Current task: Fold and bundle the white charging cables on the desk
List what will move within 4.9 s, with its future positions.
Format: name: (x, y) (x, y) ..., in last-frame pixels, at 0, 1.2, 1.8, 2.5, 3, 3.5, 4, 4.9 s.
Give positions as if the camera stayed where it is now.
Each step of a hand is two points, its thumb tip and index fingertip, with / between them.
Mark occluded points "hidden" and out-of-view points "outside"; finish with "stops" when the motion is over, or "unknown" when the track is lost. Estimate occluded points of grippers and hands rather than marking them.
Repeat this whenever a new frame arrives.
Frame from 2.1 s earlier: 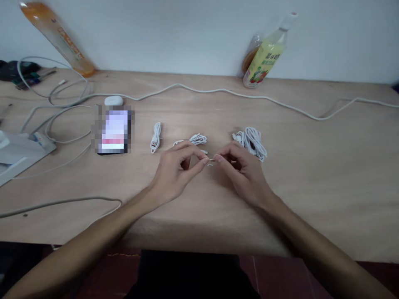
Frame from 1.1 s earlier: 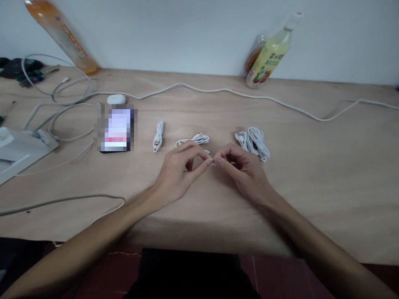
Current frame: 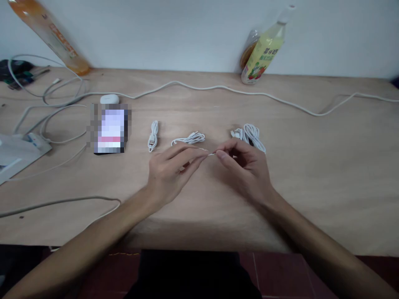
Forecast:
white twist tie: (211, 154) (211, 157) (210, 159) (209, 162) stops
left hand: (203, 157)/(208, 156) (208, 164)/(210, 162) (206, 160)/(209, 159) (207, 158)/(206, 161) (209, 155)/(204, 162) (214, 157)/(204, 165) (215, 159)/(205, 165) (211, 160)/(205, 166)
right hand: (215, 152)/(216, 157) (212, 155)/(215, 163) (208, 157)/(210, 165) (211, 159)/(209, 164) (211, 159)/(208, 161) (210, 159)/(208, 160) (211, 160)/(209, 162) (210, 160)/(209, 165)

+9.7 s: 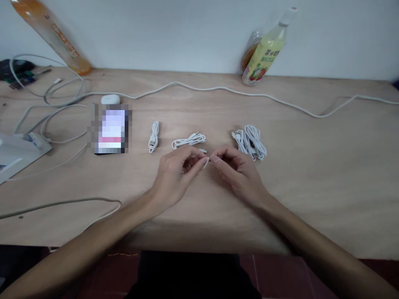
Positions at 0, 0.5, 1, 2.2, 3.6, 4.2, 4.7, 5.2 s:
right hand: (209, 157)/(211, 165) (209, 159)/(209, 165) (215, 153)/(216, 160) (210, 154)/(212, 163) (215, 150)/(217, 158) (209, 155)/(212, 161) (205, 161)/(209, 167) (207, 160)/(210, 162)

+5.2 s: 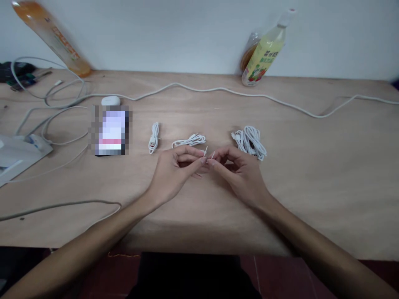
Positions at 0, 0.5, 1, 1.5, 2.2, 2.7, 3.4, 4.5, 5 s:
white twist tie: (208, 158) (207, 159) (209, 160) (209, 159) (208, 159) (209, 159) (208, 156) (215, 142) (215, 142)
left hand: (212, 160)/(204, 158) (209, 158)/(207, 159) (208, 159)/(207, 158) (209, 160)/(206, 160) (207, 155)/(206, 162) (208, 156)/(205, 163) (206, 155)/(205, 162) (190, 149)/(192, 145) (186, 147)/(186, 138)
right hand: (207, 160)/(209, 163) (207, 161)/(207, 166) (206, 160)/(208, 166) (207, 159)/(207, 164) (205, 160)/(207, 167) (207, 158)/(208, 165) (207, 157)/(207, 164) (215, 147)/(217, 149) (205, 160)/(196, 150)

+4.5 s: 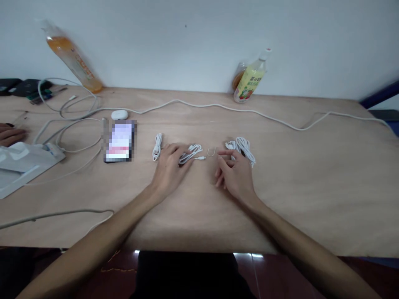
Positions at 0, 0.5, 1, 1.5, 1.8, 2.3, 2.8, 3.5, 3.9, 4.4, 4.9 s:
white charging cable: (190, 154) (191, 157) (187, 164) (190, 167) (190, 167) (192, 158) (195, 156) (198, 161) stops
left hand: (190, 157)/(192, 154) (186, 155)/(186, 147) (192, 152)/(184, 152) (196, 149)/(187, 158) (187, 141)/(188, 151) (185, 142)/(187, 139) (178, 135)/(182, 130) (178, 141)/(187, 142) (184, 148)/(193, 142) (186, 151)/(195, 140) (192, 151)/(201, 147)
right hand: (212, 155)/(214, 157) (203, 167)/(195, 158) (198, 172)/(192, 172) (198, 178)/(194, 177) (201, 178)/(197, 179) (201, 163)/(208, 150) (202, 162)/(208, 166) (217, 154)/(203, 174) (219, 149)/(205, 165) (230, 143)/(215, 156) (220, 144)/(205, 148)

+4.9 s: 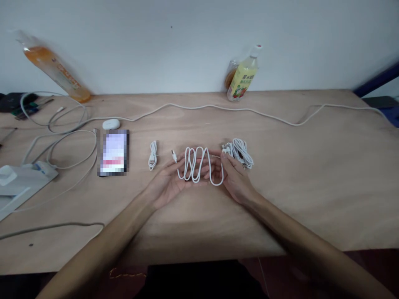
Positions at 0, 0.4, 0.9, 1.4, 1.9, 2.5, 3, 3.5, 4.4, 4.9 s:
left hand: (189, 158)/(198, 153) (198, 167)/(202, 156) (184, 153)/(196, 146) (191, 156)/(191, 148) (189, 156)/(195, 148) (186, 152)/(186, 138) (183, 153)/(192, 144) (180, 151)/(193, 146) (176, 149)/(191, 145) (175, 149)/(189, 145)
right hand: (217, 150)/(202, 153) (216, 151)/(200, 154) (216, 150)/(200, 150) (215, 146)/(199, 146) (216, 146)/(199, 148) (212, 151)/(193, 158) (211, 150)/(198, 161) (220, 146)/(204, 156) (226, 143)/(214, 152) (222, 144)/(210, 153)

